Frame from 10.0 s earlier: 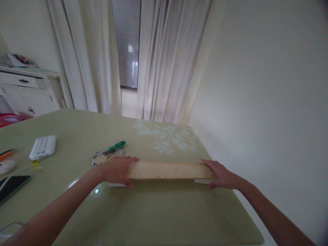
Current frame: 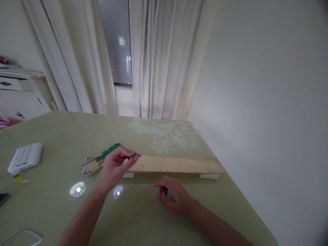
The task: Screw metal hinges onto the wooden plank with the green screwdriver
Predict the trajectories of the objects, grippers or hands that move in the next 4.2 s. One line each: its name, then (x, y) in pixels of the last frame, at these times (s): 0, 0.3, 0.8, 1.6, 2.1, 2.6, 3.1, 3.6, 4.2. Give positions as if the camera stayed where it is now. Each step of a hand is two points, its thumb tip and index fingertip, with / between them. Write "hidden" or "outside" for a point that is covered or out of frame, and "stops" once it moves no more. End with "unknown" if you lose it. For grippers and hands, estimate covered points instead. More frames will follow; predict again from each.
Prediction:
small metal hinge: (133, 155) (167, 169) (164, 179) (168, 178) (169, 179) (170, 180) (169, 180) (168, 172) (171, 186)
left hand: (137, 156)/(129, 158) (167, 170)/(162, 174) (165, 179)/(162, 184) (169, 179)/(168, 177) (171, 181)/(168, 177) (172, 182)/(169, 177) (170, 180)/(166, 179) (166, 175)/(167, 172) (163, 180)/(170, 180)
right hand: (157, 196)/(155, 188) (171, 185)/(169, 171) (164, 186)/(166, 177) (170, 183)/(168, 175) (170, 184)/(169, 176) (171, 183)/(170, 176) (171, 182)/(173, 182) (171, 173)/(170, 177) (170, 176)/(169, 177)

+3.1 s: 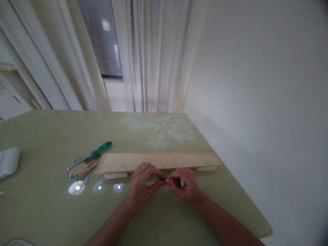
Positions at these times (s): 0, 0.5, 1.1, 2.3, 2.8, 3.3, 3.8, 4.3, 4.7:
small metal hinge: (164, 178) (163, 170) (166, 185) (160, 169) stops
left hand: (165, 178)/(161, 178) (161, 174)/(162, 170) (158, 179)/(166, 179) (157, 170)/(156, 167) stops
right hand: (166, 181)/(168, 180) (166, 171)/(166, 174) (165, 175)/(164, 175) (163, 171)/(162, 171) (165, 171)/(162, 170) (166, 171)/(163, 167) stops

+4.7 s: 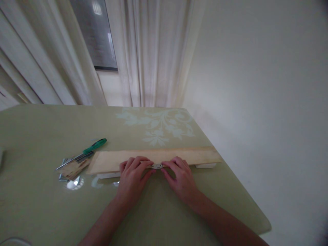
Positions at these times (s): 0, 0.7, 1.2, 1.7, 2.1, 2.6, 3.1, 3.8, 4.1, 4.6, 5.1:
green screwdriver: (87, 150) (87, 150) (87, 150) (87, 150) (86, 148) (114, 146) (169, 138) (202, 130) (201, 128) (193, 130) (183, 132)
small metal screw: hidden hidden hidden hidden hidden hidden hidden hidden (77, 166) (143, 155) (151, 163)
left hand: (152, 168)/(153, 164) (151, 168)/(153, 164) (116, 149)/(115, 146) (78, 157)/(80, 159) (79, 156)/(79, 159) (103, 151)/(108, 152) (75, 155)/(74, 152) unknown
right hand: (163, 170)/(162, 165) (164, 169)/(162, 164) (163, 170)/(162, 164) (162, 170)/(160, 163) (164, 171)/(161, 167) (126, 164)/(130, 142) (161, 126)/(163, 138) (197, 112)/(191, 128) (198, 110)/(191, 127) (183, 116)/(183, 130) (167, 125)/(176, 134)

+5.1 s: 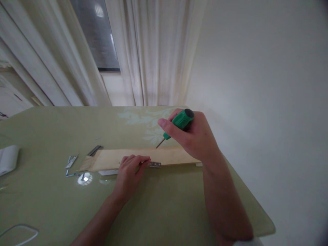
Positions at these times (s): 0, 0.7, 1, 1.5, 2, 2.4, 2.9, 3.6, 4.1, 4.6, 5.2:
green screwdriver: (172, 130) (165, 136) (162, 140) (159, 141) (157, 140) (157, 139) (158, 138) (152, 141) (149, 145) (149, 148) (147, 149)
left hand: (148, 160)/(149, 160) (153, 166)/(153, 163) stops
right hand: (156, 123)/(168, 132) (151, 130)/(166, 130) (148, 134)/(163, 130) (146, 132)/(158, 128) (146, 129)/(153, 123) (146, 130)/(152, 123) (149, 126)/(156, 121) (143, 137)/(141, 129) (148, 134)/(136, 125) (143, 140)/(132, 126) (145, 138)/(130, 127)

